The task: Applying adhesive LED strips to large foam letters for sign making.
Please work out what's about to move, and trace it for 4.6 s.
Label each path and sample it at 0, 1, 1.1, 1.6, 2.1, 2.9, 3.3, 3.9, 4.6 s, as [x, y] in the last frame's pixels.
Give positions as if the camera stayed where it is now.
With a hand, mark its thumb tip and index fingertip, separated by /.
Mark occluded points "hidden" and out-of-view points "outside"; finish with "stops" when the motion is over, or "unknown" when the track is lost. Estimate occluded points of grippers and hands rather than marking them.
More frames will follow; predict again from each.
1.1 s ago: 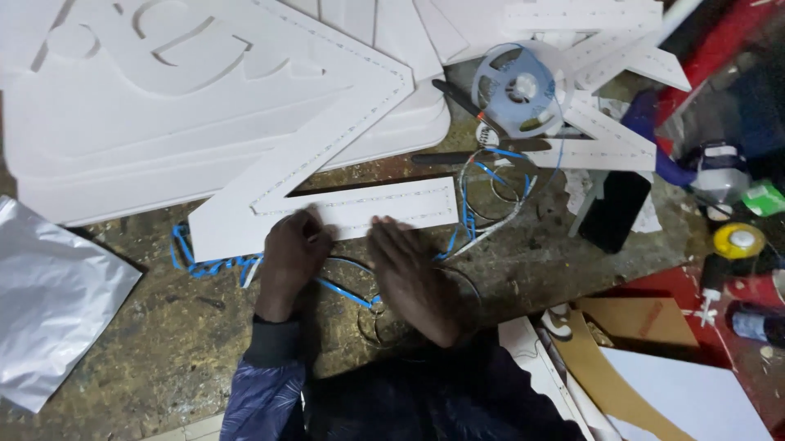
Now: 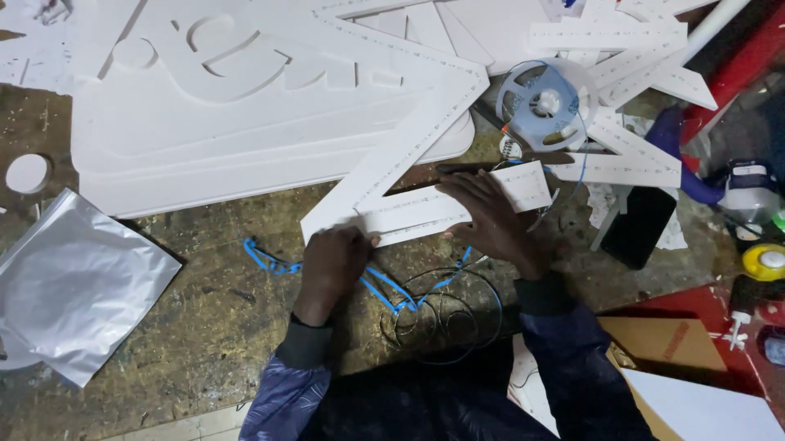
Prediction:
white adhesive LED strip: [411, 228] [388, 233] [389, 232] [384, 232] [407, 227] [382, 230] [374, 231] [357, 235] [353, 235]
blue peel-off backing tape: [368, 279] [334, 271] [317, 276] [290, 228] [309, 283] stops
left hand: [371, 243]/[362, 247] [308, 240]/[308, 238] [293, 239]/[292, 241] [250, 234]/[238, 205] [399, 248]/[385, 228] [315, 244]/[313, 243] [308, 245]/[307, 242] [296, 246]/[291, 243] [299, 240]/[296, 237]
right hand: [438, 240]/[435, 186] [449, 238]/[446, 207] [449, 236]/[446, 207] [443, 239]/[442, 212] [440, 236]/[439, 211] [439, 237]/[433, 218] [438, 237]/[431, 220] [436, 239]/[430, 225] [412, 262]/[423, 226]

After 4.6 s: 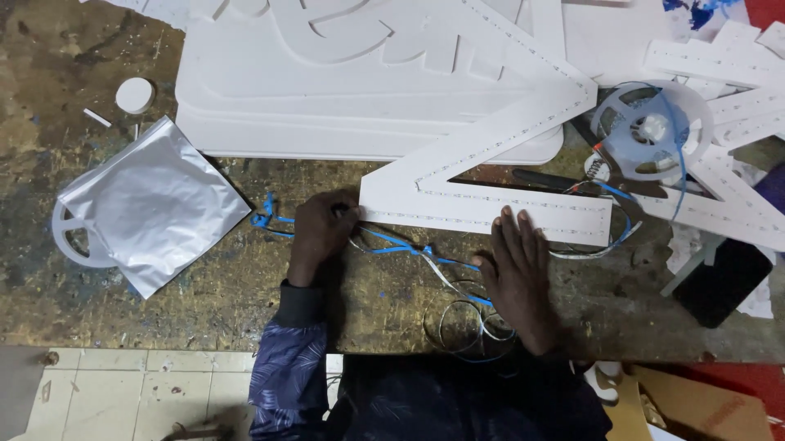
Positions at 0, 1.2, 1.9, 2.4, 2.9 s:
white adhesive LED strip: [417, 217] [396, 243] stops
left hand: [361, 210]/[359, 206] [391, 241]/[390, 241] [385, 239]/[384, 237] [388, 232]/[381, 233] [385, 234]/[390, 229]
right hand: [471, 258]/[492, 224] [406, 260]/[396, 231] [412, 240]/[403, 236] [416, 253]/[399, 240] [417, 251]/[395, 238]

